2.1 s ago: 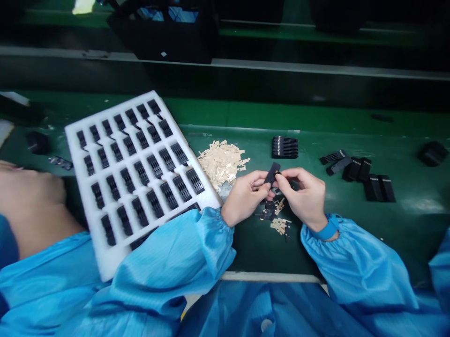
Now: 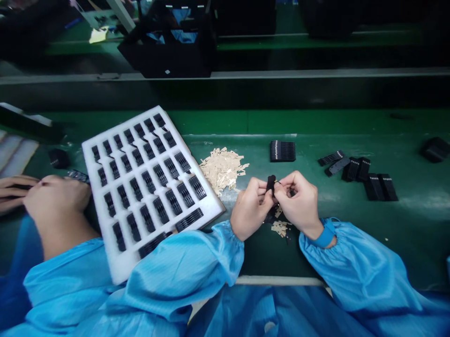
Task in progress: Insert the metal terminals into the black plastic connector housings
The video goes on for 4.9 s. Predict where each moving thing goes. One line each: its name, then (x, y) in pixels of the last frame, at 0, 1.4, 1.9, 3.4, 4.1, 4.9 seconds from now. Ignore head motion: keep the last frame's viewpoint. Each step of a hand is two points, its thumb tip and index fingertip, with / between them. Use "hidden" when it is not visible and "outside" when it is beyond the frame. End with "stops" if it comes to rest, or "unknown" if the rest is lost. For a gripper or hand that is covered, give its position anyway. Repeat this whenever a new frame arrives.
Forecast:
left hand: (273, 192)/(270, 190) (270, 189)/(269, 187) (273, 187)/(271, 187) (272, 185)/(271, 195) stops
right hand: (277, 186)/(280, 190) (277, 184)/(281, 172) (278, 178)/(281, 181) (282, 177)/(283, 181) (281, 174)/(283, 179) (280, 174)/(275, 168)

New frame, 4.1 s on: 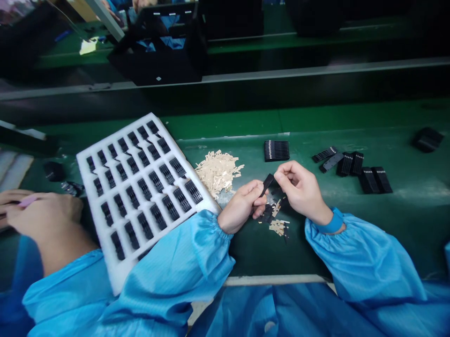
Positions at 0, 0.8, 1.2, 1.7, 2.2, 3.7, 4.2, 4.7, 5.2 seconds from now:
black plastic connector housing: (267, 183) (266, 184) (270, 194) (269, 186) (270, 184) (276, 159) stops
thin black and gold terminal strip: hidden hidden hidden hidden hidden hidden (279, 191) (269, 183) (265, 185)
left hand: (267, 183)/(267, 194) (266, 182)/(266, 193) (272, 190)/(270, 199) (268, 186)/(266, 194) (265, 185)/(266, 195) (257, 174)/(264, 179) (261, 182)/(261, 181) (263, 183)/(261, 185) (262, 183)/(259, 190)
right hand: (275, 173)/(278, 178) (274, 173)/(269, 168) (276, 178)/(271, 189) (264, 188)/(262, 181) (278, 172)/(264, 176) (285, 161)/(281, 160) (281, 191)/(281, 188) (271, 181)/(273, 184) (265, 185)/(267, 187)

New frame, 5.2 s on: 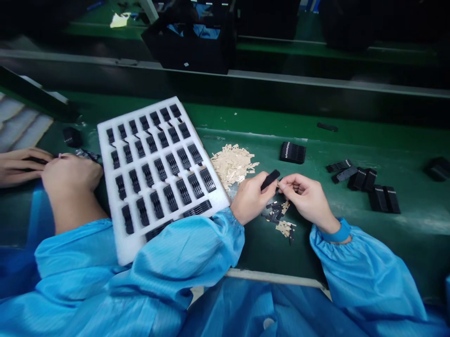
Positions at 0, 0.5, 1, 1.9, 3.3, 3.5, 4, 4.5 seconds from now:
black plastic connector housing: (269, 180) (253, 169) (266, 178) (267, 179) (268, 180) (275, 187) (285, 194) (271, 181)
thin black and gold terminal strip: (278, 185) (285, 176) (283, 182) (280, 182) (275, 174) (278, 176) (289, 189) (288, 179)
left hand: (277, 183)/(271, 189) (260, 170)/(257, 174) (275, 183)/(272, 184) (272, 182)/(271, 182) (269, 183)/(275, 181) (271, 185)/(277, 183) (275, 195)/(286, 195) (273, 184)/(276, 184)
right hand: (279, 185)/(279, 187) (288, 178)/(288, 181) (286, 182)/(286, 181) (288, 179)/(286, 184) (375, 200)/(323, 229) (309, 178)/(300, 204) (292, 187)/(291, 195) (285, 182)/(290, 185)

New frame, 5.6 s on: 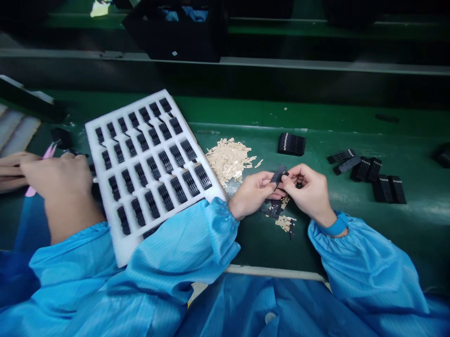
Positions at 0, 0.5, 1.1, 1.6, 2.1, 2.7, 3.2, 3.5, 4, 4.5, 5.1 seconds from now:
right hand: (284, 178)/(287, 181) (284, 178)/(287, 181) (284, 178)/(288, 182) (289, 174)/(290, 170) (286, 177)/(285, 173) (284, 180)/(286, 182) (284, 181)/(286, 183) (283, 179)/(286, 180) (291, 172)/(293, 169) (282, 175)/(287, 177) (289, 179)/(287, 176)

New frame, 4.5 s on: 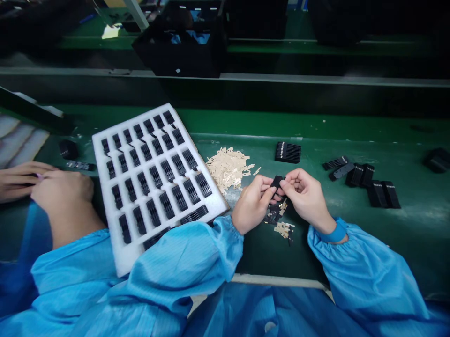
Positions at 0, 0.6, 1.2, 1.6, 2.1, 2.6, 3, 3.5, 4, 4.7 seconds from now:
black plastic connector housing: (276, 183) (276, 189) (277, 186) (277, 186) (278, 185) (277, 186) (284, 195) (282, 189) (278, 188) (288, 162)
left hand: (277, 188)/(276, 186) (282, 189)/(281, 189) (279, 187)/(276, 187) (280, 188)/(277, 188) (280, 187)/(277, 187) (280, 186)/(276, 187) (285, 195)/(279, 196) (282, 191)/(276, 191) (275, 183)/(274, 185) (269, 176)/(272, 180)
right hand: (279, 182)/(284, 183) (285, 186)/(284, 183) (290, 179)/(292, 179) (288, 179)/(289, 183) (287, 177)/(289, 181) (286, 176)/(280, 173) (291, 180)/(283, 194) (276, 192)/(273, 187) (282, 179)/(283, 184) (296, 160)/(293, 161)

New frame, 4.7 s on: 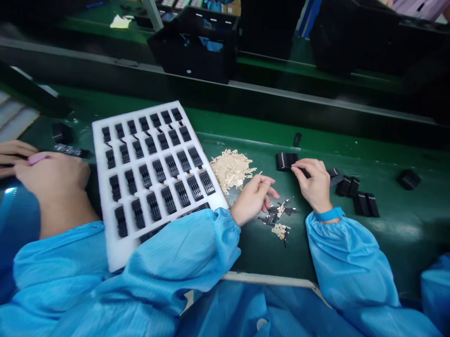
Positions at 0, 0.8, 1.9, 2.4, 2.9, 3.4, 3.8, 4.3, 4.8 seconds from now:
black plastic connector housing: hidden (273, 181) (275, 198) (274, 196) (269, 188) (269, 186) (268, 187) (272, 188) (272, 190)
thin black and gold terminal strip: hidden (287, 201) (291, 188) (286, 197) (283, 195) (287, 211) (288, 215) (285, 204) (281, 198)
left hand: (270, 180)/(273, 183) (270, 186)/(272, 189) (277, 205)/(268, 207) (281, 205)/(272, 207) (279, 194)/(274, 195) (276, 190)/(269, 195) (277, 190)/(269, 195) (281, 194)/(274, 198) (283, 195)/(273, 201)
right hand: (295, 167)/(292, 168) (288, 202)/(287, 199) (294, 189)/(296, 189) (289, 199)/(281, 196) (289, 195)/(283, 194) (293, 210)/(290, 205) (295, 212)/(289, 214) (292, 207)/(284, 203) (287, 203)/(280, 201)

